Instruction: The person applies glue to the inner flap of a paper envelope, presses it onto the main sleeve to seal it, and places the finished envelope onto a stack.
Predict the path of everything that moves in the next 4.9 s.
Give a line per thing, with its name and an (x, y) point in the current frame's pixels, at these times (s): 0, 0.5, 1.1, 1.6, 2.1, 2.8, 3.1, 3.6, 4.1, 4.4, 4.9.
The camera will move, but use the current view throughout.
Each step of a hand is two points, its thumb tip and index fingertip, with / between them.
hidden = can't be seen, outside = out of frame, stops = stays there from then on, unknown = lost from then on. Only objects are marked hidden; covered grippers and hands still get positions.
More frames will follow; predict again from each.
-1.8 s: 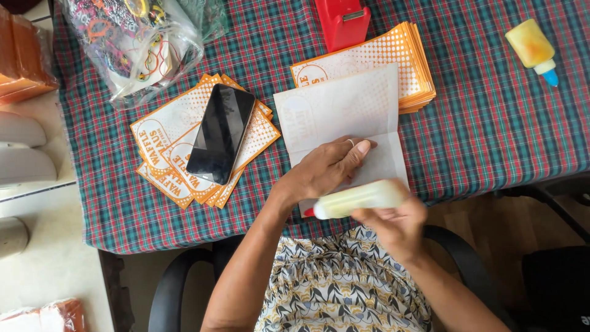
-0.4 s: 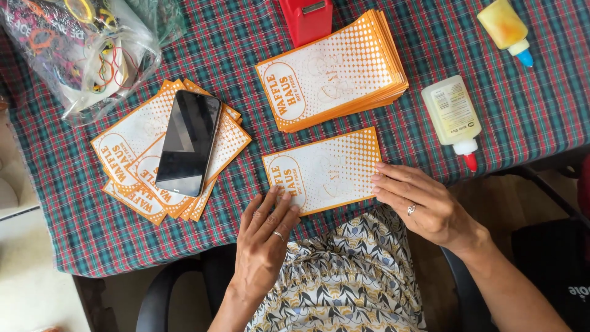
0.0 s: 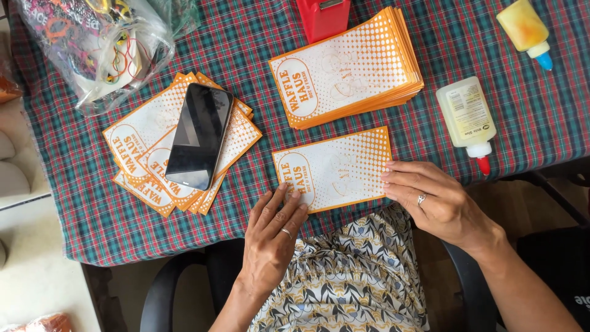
black smartphone: (199, 136) (199, 136) (199, 136) (199, 136) (199, 132) (117, 130) (214, 127) (175, 127) stops
orange and white paper envelope: (334, 170) (333, 168) (333, 173) (331, 173) (333, 179) (187, 150) (211, 135) stops
orange and white paper envelope: (338, 68) (338, 68) (338, 68) (338, 68) (338, 68) (338, 68) (333, 65) (331, 173) (331, 171) (329, 169) (334, 176)
left hand: (301, 218)/(308, 205) (301, 219)/(308, 207) (334, 180)/(344, 157) (283, 176)/(266, 152) (222, 163)/(156, 136) (156, 158)/(81, 150) (237, 152)/(184, 132) (289, 173)/(288, 159) (347, 204)/(343, 191) (344, 198)/(340, 197) (337, 153)/(330, 154)
right hand: (387, 196)/(384, 188) (390, 191)/(381, 174) (389, 196)/(373, 133) (390, 195)/(373, 134) (371, 200)/(339, 183) (195, 112)/(172, 90) (315, 114)/(316, 75) (344, 223)/(344, 181) (421, 175)/(407, 152) (423, 175)/(407, 162) (401, 176)/(357, 165)

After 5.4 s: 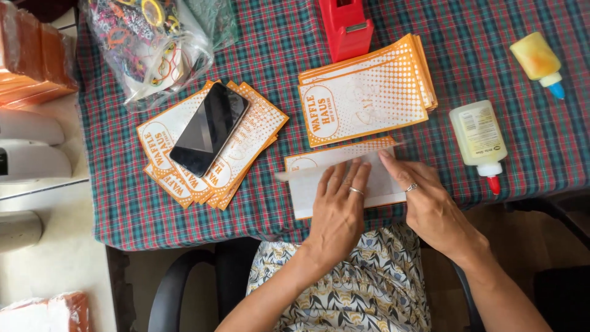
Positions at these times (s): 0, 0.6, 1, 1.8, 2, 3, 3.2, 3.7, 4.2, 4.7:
orange and white paper envelope: (347, 183) (336, 177) (335, 173) (334, 173) (335, 173) stops
left hand: (357, 190)/(367, 164) (349, 177)/(377, 144) (351, 167)/(372, 146) (377, 198)/(373, 142) (378, 202)/(374, 142) (377, 204)/(373, 142) (376, 203)/(373, 141) (375, 203)/(374, 141) (378, 207)/(368, 133) (383, 209)/(366, 138)
right hand: (407, 185)/(375, 151) (403, 192)/(396, 182) (392, 194)/(391, 186) (401, 189)/(395, 188) (395, 182)/(393, 181) (397, 182)/(398, 174) (390, 194)/(394, 180) (388, 199)/(393, 183) (463, 156)/(492, 117) (458, 158)/(481, 146)

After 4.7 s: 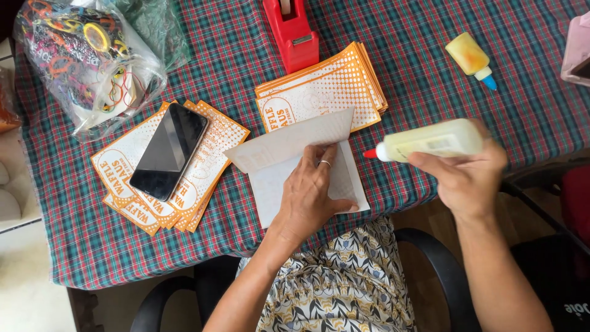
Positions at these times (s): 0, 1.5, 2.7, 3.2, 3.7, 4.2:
white glue bottle with red nozzle: (427, 143) (410, 144) (409, 179) (424, 183) (388, 193) (304, 214)
left hand: (355, 211)/(331, 143) (354, 204)/(333, 140) (356, 225)/(331, 143) (351, 202)/(332, 149) (314, 196)/(339, 165) (314, 171)/(333, 163)
right hand: (415, 155)/(433, 142) (401, 154)/(433, 139) (402, 192)/(420, 174) (418, 195)/(438, 179) (381, 205)/(397, 187) (295, 228)/(301, 204)

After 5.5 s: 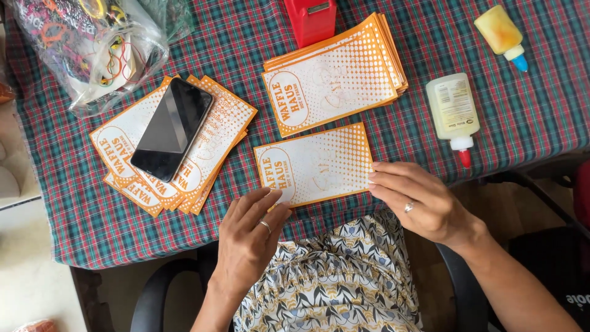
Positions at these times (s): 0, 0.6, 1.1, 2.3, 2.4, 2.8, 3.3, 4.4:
orange and white paper envelope: (314, 165) (314, 165) (314, 165) (315, 168) (314, 167) (314, 168) (315, 170) (322, 191)
left hand: (289, 213)/(285, 205) (287, 210)/(292, 199) (287, 210)/(292, 198) (259, 206)/(276, 191) (266, 206)/(277, 191) (278, 210)/(279, 193) (334, 158)/(330, 134) (198, 154)/(147, 131)
right hand: (370, 194)/(370, 185) (377, 190)/(370, 181) (374, 193)/(369, 179) (370, 190)/(369, 183) (369, 189)/(368, 181) (373, 191)/(358, 153) (374, 191)/(356, 128) (371, 203)/(352, 192)

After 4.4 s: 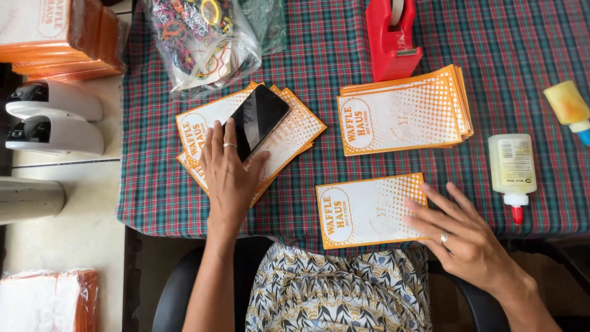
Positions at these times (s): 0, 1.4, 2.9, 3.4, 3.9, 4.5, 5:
white glue bottle with red nozzle: (513, 169) (513, 169) (513, 169) (515, 175) (498, 183) (484, 166) (487, 201)
black smartphone: (253, 126) (268, 133) stops
orange and white paper envelope: (372, 210) (266, 150) stops
orange and white paper envelope: (399, 117) (395, 186) (387, 206) (378, 199) (373, 193) stops
left hand: (265, 152)/(230, 122) (320, 159)/(303, 138) (445, 258)/(444, 243) (411, 204)/(395, 223) (417, 205)/(410, 159) (416, 212)/(410, 161) (417, 211)/(409, 159)
right hand: (419, 232)/(405, 217) (367, 233)/(395, 183) (451, 214)/(424, 186) (516, 186)/(563, 152) (487, 194)/(512, 180) (473, 175)/(495, 163) (477, 211)/(499, 198)

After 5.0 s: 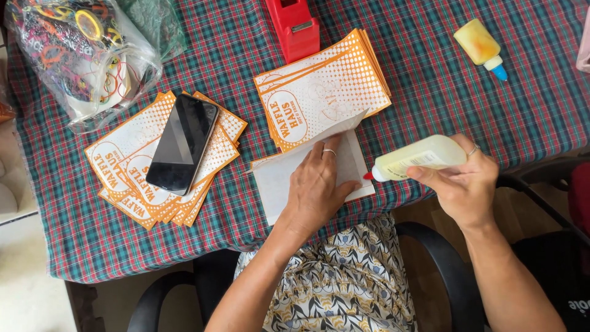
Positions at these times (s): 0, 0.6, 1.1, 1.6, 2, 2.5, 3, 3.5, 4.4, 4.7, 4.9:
white glue bottle with red nozzle: (418, 159) (419, 176) (336, 202) (426, 137) (417, 124) stops
left hand: (358, 184)/(338, 135) (342, 172)/(339, 146) (340, 149)/(346, 145) (347, 173)/(350, 170) (334, 235)/(337, 240) (282, 222)/(284, 211) (281, 224)/(284, 211) (281, 222)/(284, 212) (281, 225)/(282, 211) (284, 228)/(281, 213) (282, 230)/(279, 212)
right hand: (410, 171)/(428, 153) (412, 190)/(430, 172) (329, 212)/(338, 195) (438, 140)/(437, 114) (419, 119)/(446, 90) (373, 195)/(365, 185) (376, 193)/(367, 186) (378, 197)/(366, 184) (368, 191)/(366, 186) (366, 190)/(367, 182) (372, 194)/(349, 147)

